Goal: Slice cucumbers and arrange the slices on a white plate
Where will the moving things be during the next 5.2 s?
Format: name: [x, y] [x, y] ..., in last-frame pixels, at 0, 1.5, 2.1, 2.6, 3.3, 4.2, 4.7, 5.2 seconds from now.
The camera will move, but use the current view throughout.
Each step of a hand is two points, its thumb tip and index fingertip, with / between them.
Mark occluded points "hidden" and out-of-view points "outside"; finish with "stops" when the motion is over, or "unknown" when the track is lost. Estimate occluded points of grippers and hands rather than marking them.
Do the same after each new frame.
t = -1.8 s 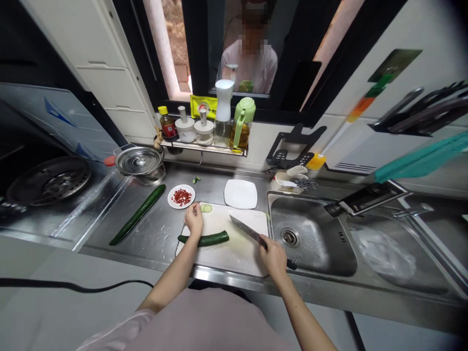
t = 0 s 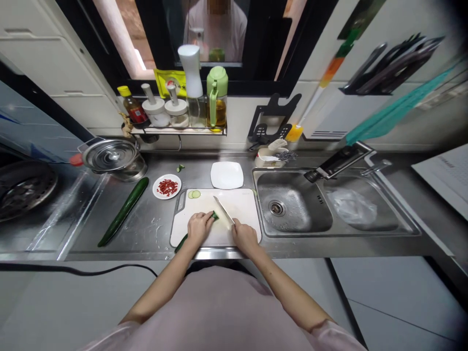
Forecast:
kitchen knife with black handle: [227, 215] [219, 218] [219, 218] [220, 217] [220, 219] [219, 217] [226, 213] [240, 203]
left hand: [212, 218]/[213, 212] [213, 219]/[215, 216] [212, 219]/[215, 215] [213, 218]/[215, 215] [212, 218]/[215, 214] [213, 218]/[215, 214] [211, 217]/[213, 211] [214, 198]/[215, 190]
right hand: [234, 226]/[233, 221] [228, 233]/[225, 231] [230, 233]/[225, 231] [230, 232]/[226, 231] [230, 232]/[226, 230] [230, 230]/[225, 228] [236, 221]/[232, 218] [245, 209]/[241, 195]

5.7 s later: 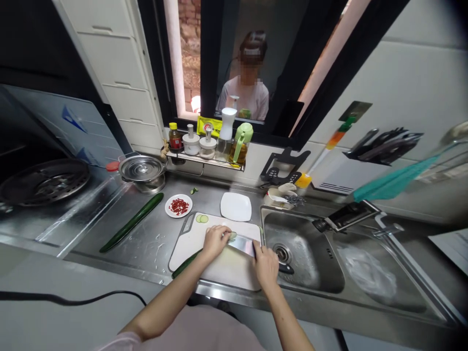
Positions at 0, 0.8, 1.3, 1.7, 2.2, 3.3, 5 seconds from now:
kitchen knife with black handle: [249, 248] [254, 252] [251, 250] [244, 240] [228, 251] [223, 251] [223, 250]
cut cucumber piece: [189, 262] [189, 262] [189, 262] [200, 256] stops
thin cucumber slice: [232, 236] [207, 219] stops
left hand: [228, 233]/[230, 232] [205, 218]/[205, 215] [200, 216]/[200, 214] [213, 244]/[215, 242] [214, 249]/[218, 244] stops
right hand: [257, 255]/[255, 242] [264, 264]/[263, 251] [260, 261]/[259, 249] [249, 251]/[248, 253] [235, 264]/[233, 263] [229, 269]/[226, 267] [229, 268]/[226, 266]

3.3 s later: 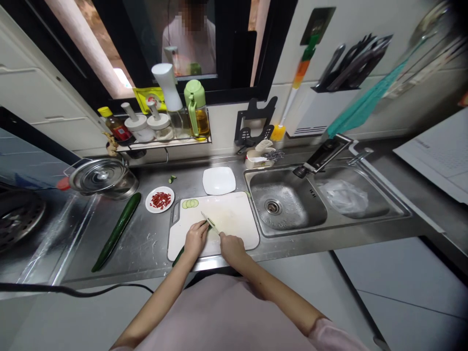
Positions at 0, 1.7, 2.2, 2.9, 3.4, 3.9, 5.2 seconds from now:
kitchen knife with black handle: [215, 227] [215, 226] [215, 226] [215, 225] [225, 216] [232, 210] [243, 217]
thin cucumber slice: hidden hidden hidden hidden [216, 211] [217, 204] [196, 202]
left hand: [207, 228]/[210, 224] [207, 228]/[211, 223] [207, 227]/[211, 222] [207, 227]/[211, 222] [206, 225]/[208, 219] [208, 205]/[209, 197] [192, 202]/[194, 202]

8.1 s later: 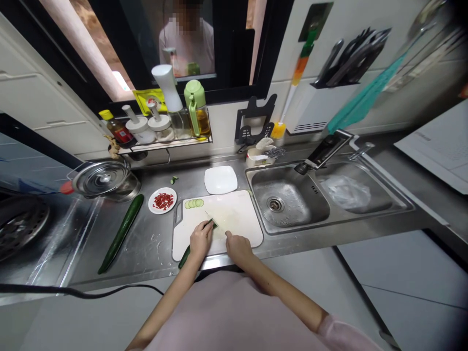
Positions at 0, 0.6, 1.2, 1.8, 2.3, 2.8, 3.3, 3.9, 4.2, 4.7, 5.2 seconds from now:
kitchen knife with black handle: [219, 225] [218, 226] [218, 227] [218, 226] [218, 226] [217, 224] [217, 223] [217, 223] [218, 223] [224, 218] [230, 211]
left hand: [211, 228]/[214, 222] [210, 228]/[213, 223] [211, 227]/[214, 224] [211, 227]/[214, 223] [211, 227]/[214, 223] [210, 227]/[214, 223] [211, 227]/[214, 223] [210, 227]/[214, 222] [210, 227]/[214, 223] [210, 226]/[213, 222] [200, 220]/[201, 215]
right hand: [230, 239]/[227, 237] [228, 240]/[225, 238] [229, 241]/[226, 239] [229, 239]/[226, 238] [229, 239]/[225, 238] [228, 239]/[224, 237] [228, 238]/[224, 237] [227, 236]/[223, 234] [227, 234]/[224, 234] [234, 226]/[231, 225] [238, 216]/[237, 206]

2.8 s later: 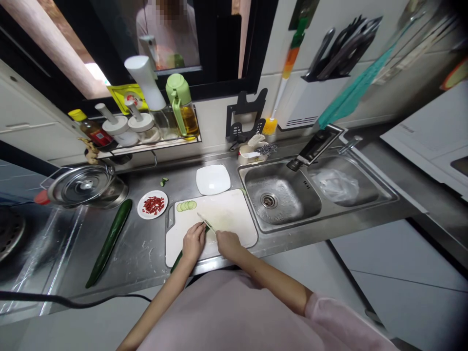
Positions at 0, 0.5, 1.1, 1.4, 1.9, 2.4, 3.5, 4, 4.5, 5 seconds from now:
kitchen knife with black handle: [211, 227] [211, 226] [210, 225] [212, 225] [217, 220] [223, 212] [239, 214] stops
thin cucumber slice: hidden hidden hidden hidden hidden [212, 208] [207, 210] [194, 203] stops
left hand: [204, 230]/[207, 226] [204, 230]/[207, 226] [204, 230]/[207, 225] [204, 230]/[207, 225] [203, 229]/[206, 225] [192, 225]/[193, 219] [203, 209]/[204, 209] [190, 203]/[193, 204] [190, 205]/[190, 203] [186, 214]/[186, 210]
right hand: [222, 242]/[219, 240] [222, 241]/[218, 239] [221, 238]/[217, 237] [221, 237]/[218, 236] [227, 228]/[225, 227] [231, 218]/[230, 207] [249, 219]/[246, 207] [249, 219]/[246, 207] [247, 219]/[244, 208] [245, 220]/[242, 209]

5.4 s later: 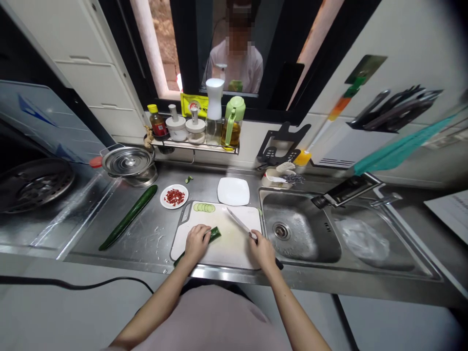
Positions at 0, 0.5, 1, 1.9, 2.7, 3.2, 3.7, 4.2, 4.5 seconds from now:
kitchen knife with black handle: [245, 228] [235, 231] [224, 237] [222, 236] stops
right hand: [252, 237]/[252, 231] [240, 242]/[240, 243] [231, 252]/[230, 250] [229, 254]/[226, 252] [229, 252]/[226, 251] [230, 253]/[227, 252] [230, 252]/[227, 251] stops

